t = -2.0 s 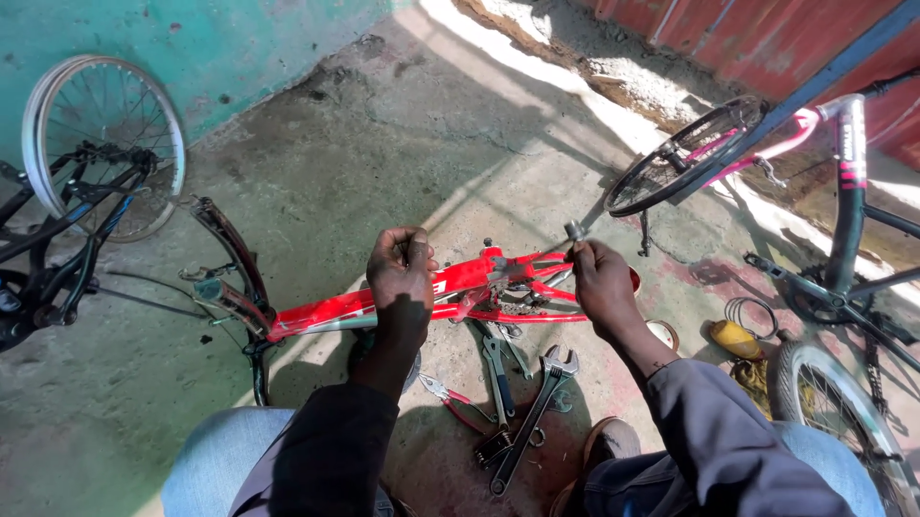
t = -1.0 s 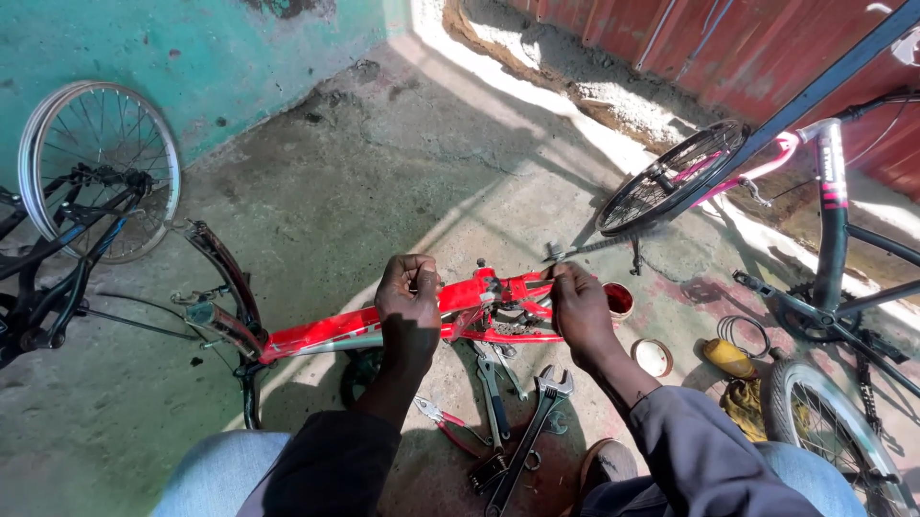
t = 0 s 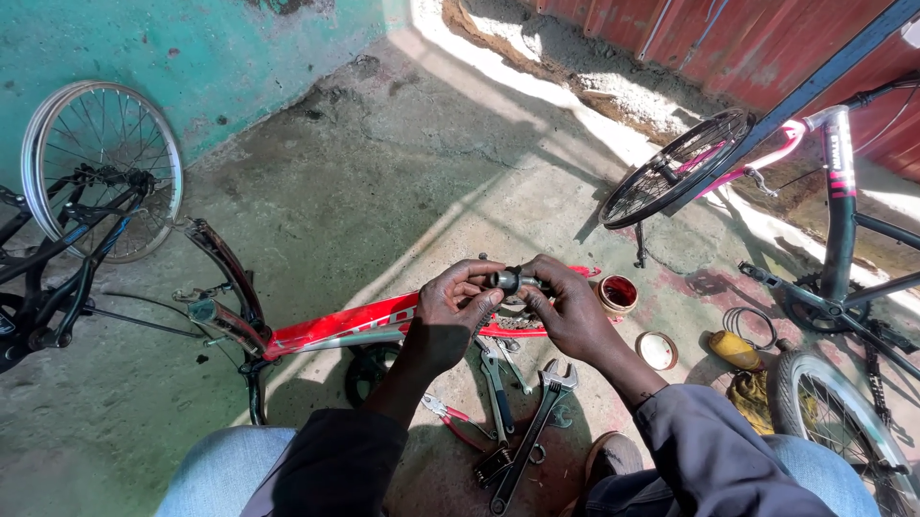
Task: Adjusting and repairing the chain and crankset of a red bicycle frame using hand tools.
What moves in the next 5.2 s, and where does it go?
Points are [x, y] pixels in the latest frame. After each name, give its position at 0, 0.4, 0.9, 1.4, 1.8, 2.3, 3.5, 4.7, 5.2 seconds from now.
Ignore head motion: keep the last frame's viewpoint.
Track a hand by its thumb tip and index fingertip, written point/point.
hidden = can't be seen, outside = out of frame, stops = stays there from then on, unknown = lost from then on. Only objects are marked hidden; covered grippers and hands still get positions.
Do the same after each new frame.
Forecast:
red bicycle frame: [408, 312] [408, 312] [408, 312] [408, 312] [408, 312] [407, 314] [442, 234] [537, 247] [519, 240]
metal bottom bracket spindle: [510, 280] [508, 282] [498, 310] [590, 224] [569, 246] [511, 375] [479, 404] hidden hidden
left hand: [500, 292]/[503, 269] [506, 294]/[502, 273] [458, 267]/[462, 281] [425, 247]/[434, 260] [444, 262]/[445, 268] [474, 308]/[463, 300] [413, 212]/[408, 238] [535, 253]/[519, 250] [474, 235]/[477, 261]
right hand: [518, 288]/[514, 288] [513, 291]/[516, 295] [518, 314]/[526, 312] [585, 244]/[569, 262] [573, 258]/[556, 275] [509, 374]/[510, 382] [561, 276]/[588, 210] [498, 354]/[502, 340] [482, 330]/[476, 314]

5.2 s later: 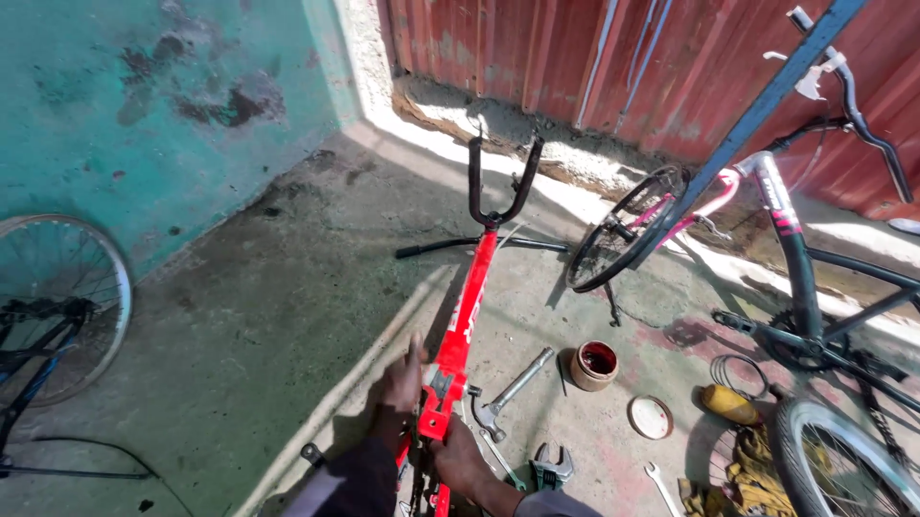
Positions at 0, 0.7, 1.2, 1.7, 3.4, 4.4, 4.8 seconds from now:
red bicycle frame: [456, 345] [469, 373] [445, 341] [424, 347] stops
bicycle chain: [417, 452] [417, 452] [417, 452] [375, 400] [274, 449] [319, 436] [319, 436]
left hand: [416, 339]/[427, 362] [453, 444]/[452, 456] [431, 423]/[426, 423] [407, 407]/[402, 420] [324, 403]/[300, 433] [383, 371]/[393, 369] [341, 424]/[349, 417]
right hand: [437, 442]/[431, 422] [441, 463]/[449, 445] [444, 413]/[441, 431] [453, 390]/[445, 400] [457, 371]/[445, 398] [463, 377]/[446, 399] [480, 402]/[478, 411]

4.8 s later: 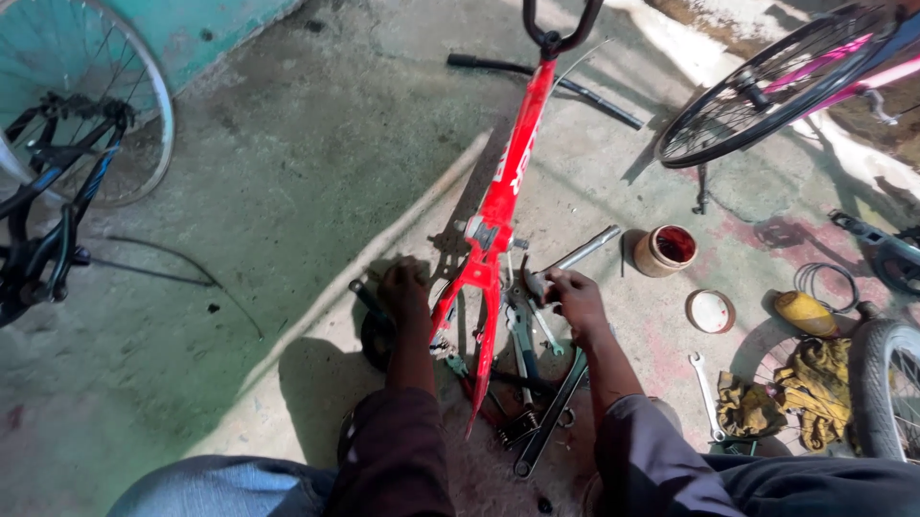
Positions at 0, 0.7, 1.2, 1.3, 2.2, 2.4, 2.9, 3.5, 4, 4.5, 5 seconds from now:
black crankset with chainrings: [377, 327] [377, 327] [396, 306] [397, 306] [381, 309] [343, 299] [416, 227] [453, 205] [467, 201] [460, 220] [463, 213]
left hand: [403, 266]/[411, 261] [391, 322]/[377, 323] [387, 309]/[378, 317] [391, 298]/[380, 303] [384, 321]/[376, 313] [347, 295]/[343, 301] [396, 211]/[411, 209] [437, 193]/[445, 187] [459, 184]/[467, 183] [461, 194]/[462, 194] [445, 193]/[459, 200]
right hand: [554, 271]/[549, 280] [571, 349]/[565, 354] [570, 383]/[572, 388] [559, 381]/[568, 385] [557, 381]/[556, 388] [565, 365]/[562, 378] [552, 246]/[543, 241] [520, 242]/[520, 234] stops

